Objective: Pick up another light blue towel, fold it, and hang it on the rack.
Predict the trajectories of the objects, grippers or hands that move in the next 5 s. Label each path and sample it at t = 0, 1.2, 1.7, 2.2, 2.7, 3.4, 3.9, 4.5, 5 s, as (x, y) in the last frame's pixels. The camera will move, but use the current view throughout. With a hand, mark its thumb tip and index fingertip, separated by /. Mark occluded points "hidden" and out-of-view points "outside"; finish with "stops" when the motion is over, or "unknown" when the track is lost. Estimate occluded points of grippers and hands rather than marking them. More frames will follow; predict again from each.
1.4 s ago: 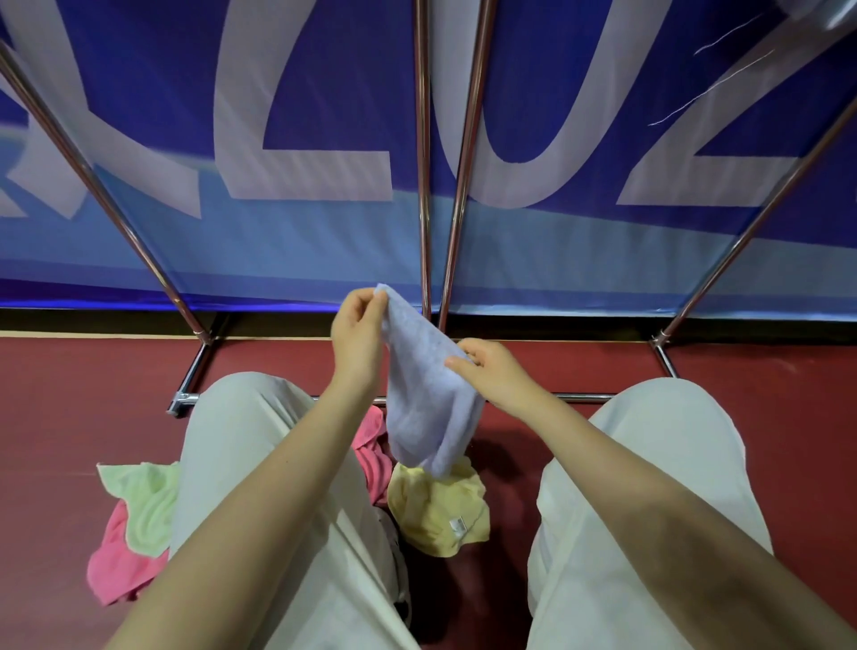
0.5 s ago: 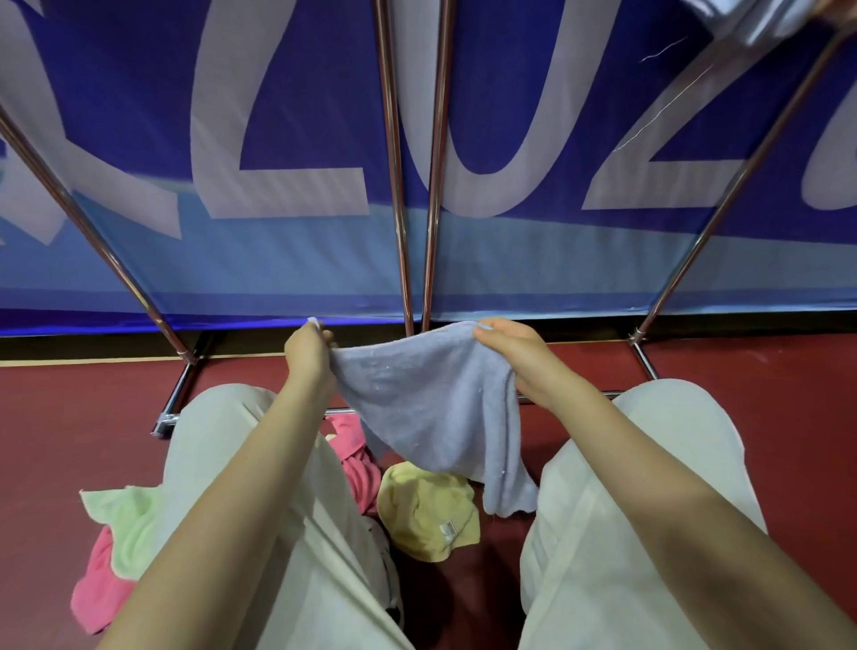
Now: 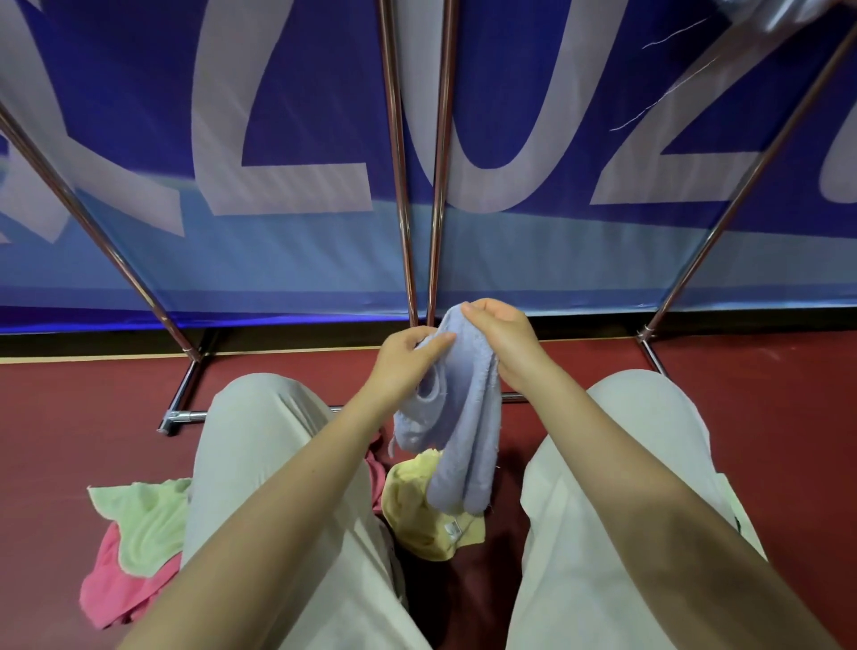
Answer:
light blue towel: (455, 402) (438, 409) (471, 414) (469, 396) (428, 372) (453, 376) (432, 412) (442, 414) (457, 399)
left hand: (448, 331)/(438, 355) (322, 319)/(332, 325) (420, 325)/(446, 331) (427, 313)/(434, 329) (338, 300)/(358, 306) (382, 305)/(387, 328) (373, 298)/(385, 320) (399, 306)/(393, 317) (413, 293)/(416, 301)
right hand: (460, 307)/(464, 320) (489, 366)/(493, 379) (482, 328)/(479, 338) (471, 344)/(482, 356) (491, 342)/(523, 355) (525, 307)/(535, 328) (500, 324)/(490, 321) (479, 332)/(476, 338) (501, 303)/(497, 317)

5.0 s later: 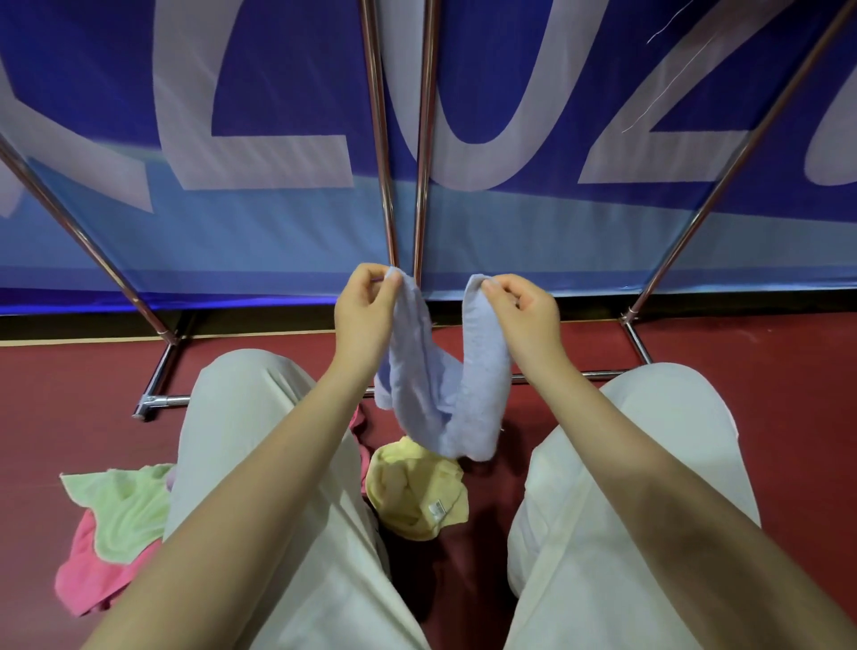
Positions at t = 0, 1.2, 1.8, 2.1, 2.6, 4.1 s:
light blue towel: (439, 382) (470, 362) (435, 370) (413, 376) (392, 384) (438, 366)
left hand: (394, 273)/(396, 281) (465, 283)/(475, 279) (405, 270)/(413, 265) (358, 266)/(362, 255) (303, 268)/(304, 257) (311, 295)/(312, 288)
right hand: (485, 284)/(481, 297) (476, 275)/(481, 288) (471, 331)/(474, 326) (457, 363)/(458, 369) (475, 391)/(482, 399) (531, 315)/(532, 321)

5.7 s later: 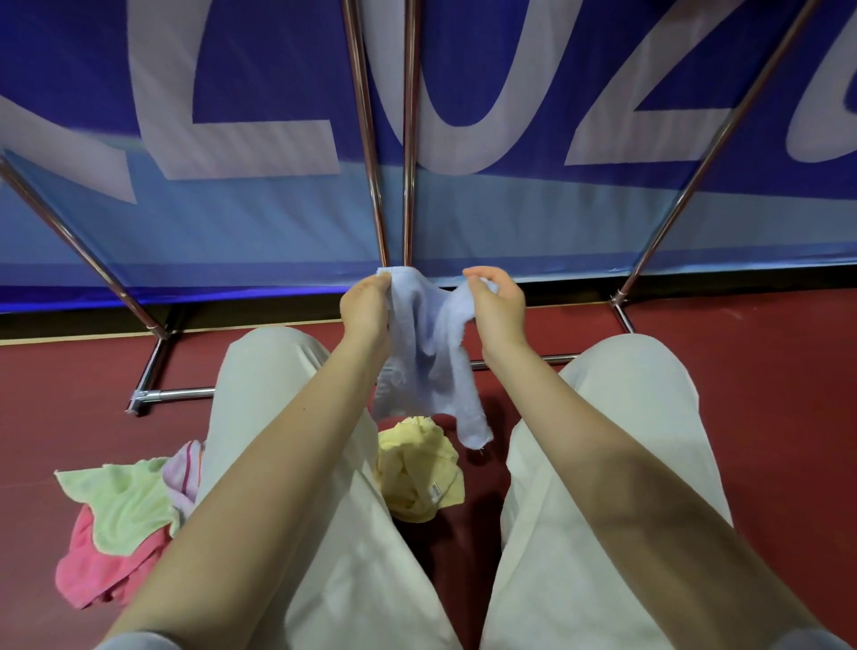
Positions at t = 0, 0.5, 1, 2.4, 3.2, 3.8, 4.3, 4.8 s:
light blue towel: (428, 348) (427, 337) (435, 340) (430, 340) (424, 345) (440, 332) (448, 338) (443, 347)
left hand: (387, 276)/(390, 280) (413, 280)/(420, 280) (414, 264)/(423, 266) (410, 249)/(415, 261) (419, 278)/(429, 278) (370, 255)/(382, 253) (405, 279)/(408, 280) (430, 270)/(438, 271)
right hand: (477, 285)/(466, 272) (442, 271)/(438, 273) (441, 274)/(440, 281) (448, 292)/(452, 286) (479, 319)/(480, 315) (486, 260)/(492, 263) (497, 275)/(509, 290) (451, 262)/(436, 273)

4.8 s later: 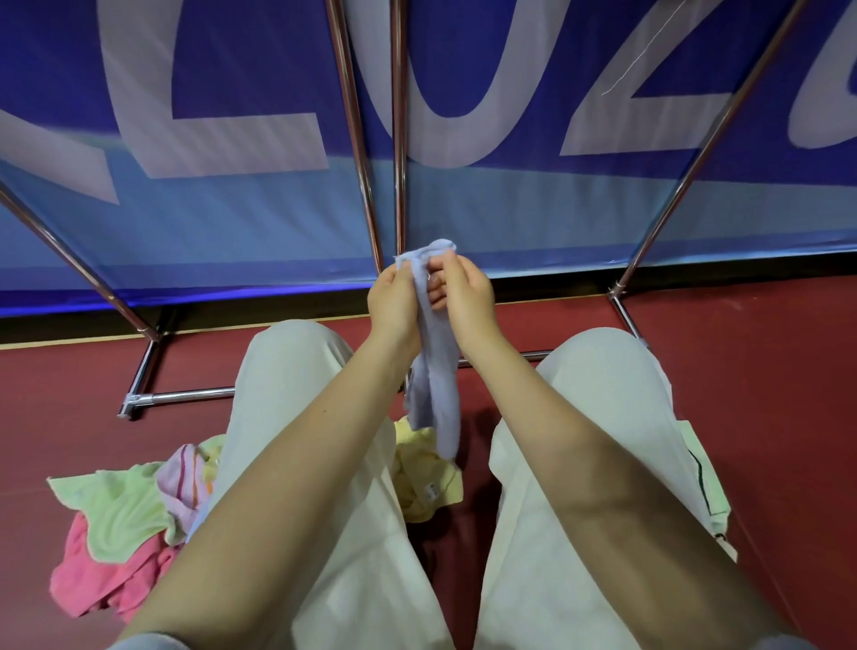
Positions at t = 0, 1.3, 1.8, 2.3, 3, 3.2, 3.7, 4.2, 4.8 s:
light blue towel: (435, 348) (411, 317) (382, 283) (380, 303) outside outside outside outside outside
left hand: (420, 269)/(429, 270) (388, 249)/(400, 246) (338, 218)/(363, 222) (290, 217)/(302, 209) outside outside outside outside outside
right hand: (442, 261)/(426, 273) (415, 290)/(416, 294) (390, 347)/(397, 325) (411, 297)/(417, 306) (579, 33)/(574, 35) outside outside outside outside

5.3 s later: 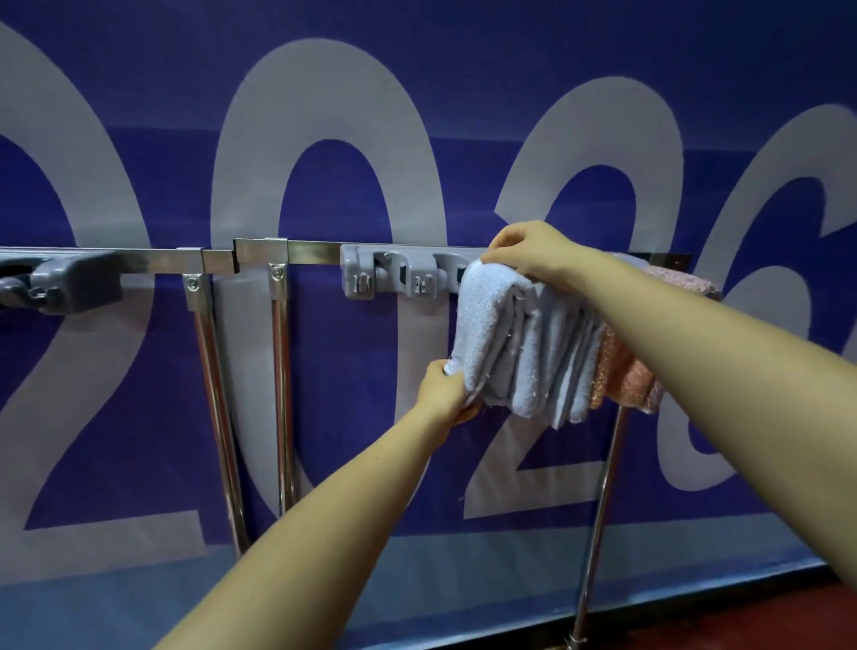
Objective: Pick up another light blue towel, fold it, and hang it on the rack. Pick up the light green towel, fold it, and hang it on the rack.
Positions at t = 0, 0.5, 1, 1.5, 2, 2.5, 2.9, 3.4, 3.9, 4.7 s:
light blue towel: (495, 332) (496, 338) (475, 373) stops
left hand: (479, 375)/(472, 377) (462, 345)/(480, 347) (557, 455)/(589, 475) outside outside outside outside outside outside outside
right hand: (480, 258)/(487, 261) (522, 268)/(513, 278) (664, 419)/(657, 435) outside outside outside outside outside outside outside

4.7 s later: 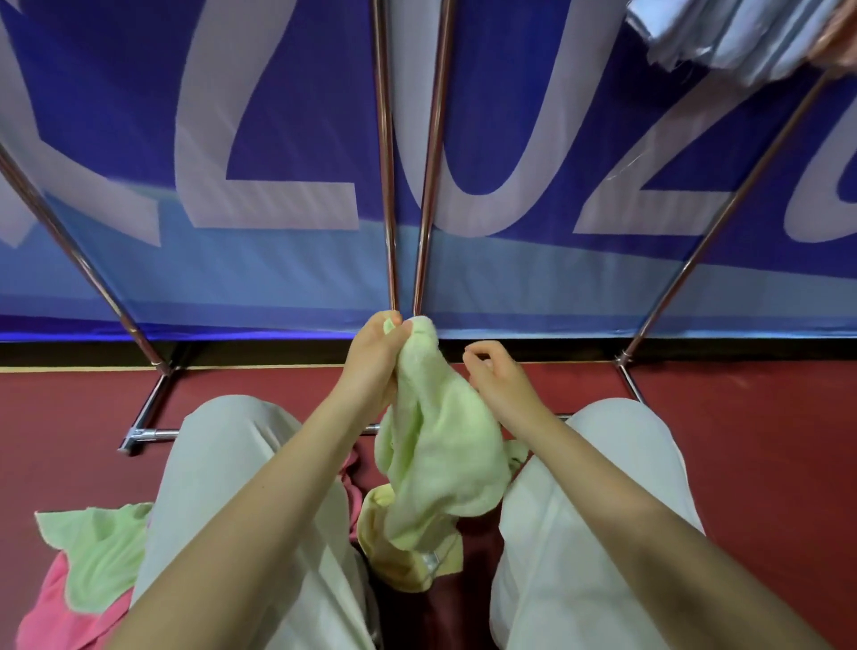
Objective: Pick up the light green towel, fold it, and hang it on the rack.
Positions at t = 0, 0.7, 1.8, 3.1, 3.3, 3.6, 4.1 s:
light green striped towel: (439, 436) (464, 424) (459, 400) (447, 441) (462, 446) (473, 425) (481, 424)
left hand: (415, 326)/(398, 337) (432, 350)/(425, 364) (374, 335)/(389, 351) (425, 337)/(433, 340) (438, 362)/(428, 371) (429, 374)/(398, 383) (403, 357)/(404, 365)
right hand: (464, 351)/(460, 351) (518, 324)/(518, 348) (549, 312)/(551, 336) (444, 360)/(445, 375) (477, 345)/(477, 359) (516, 349)/(517, 363) (559, 348)/(554, 361)

